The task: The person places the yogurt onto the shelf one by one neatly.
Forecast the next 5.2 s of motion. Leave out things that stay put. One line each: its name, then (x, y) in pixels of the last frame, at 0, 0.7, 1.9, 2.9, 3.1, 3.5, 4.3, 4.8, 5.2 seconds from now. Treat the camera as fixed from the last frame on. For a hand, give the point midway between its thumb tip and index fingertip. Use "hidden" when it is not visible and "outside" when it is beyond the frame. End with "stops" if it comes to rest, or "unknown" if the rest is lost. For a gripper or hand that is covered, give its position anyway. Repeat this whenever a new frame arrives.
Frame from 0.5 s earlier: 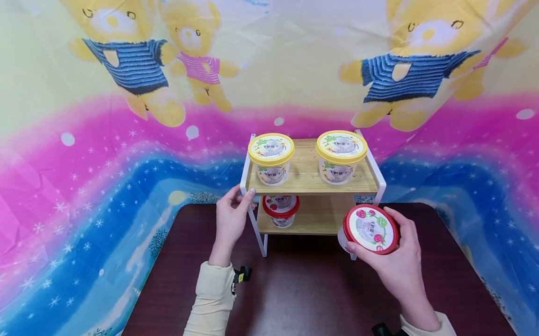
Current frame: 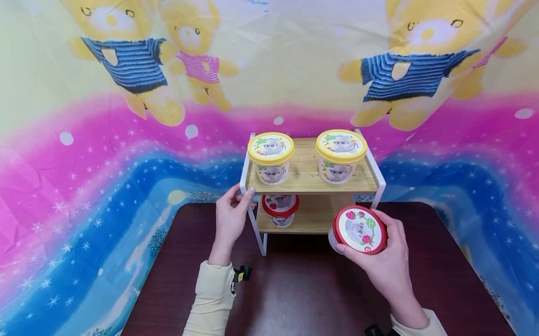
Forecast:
red-lidded strawberry yogurt cup: (359, 232) (344, 233) (334, 223) (330, 210) (330, 209) stops
right hand: (360, 227) (347, 228) (337, 218) (333, 205) (335, 202) (335, 200) (335, 197) stops

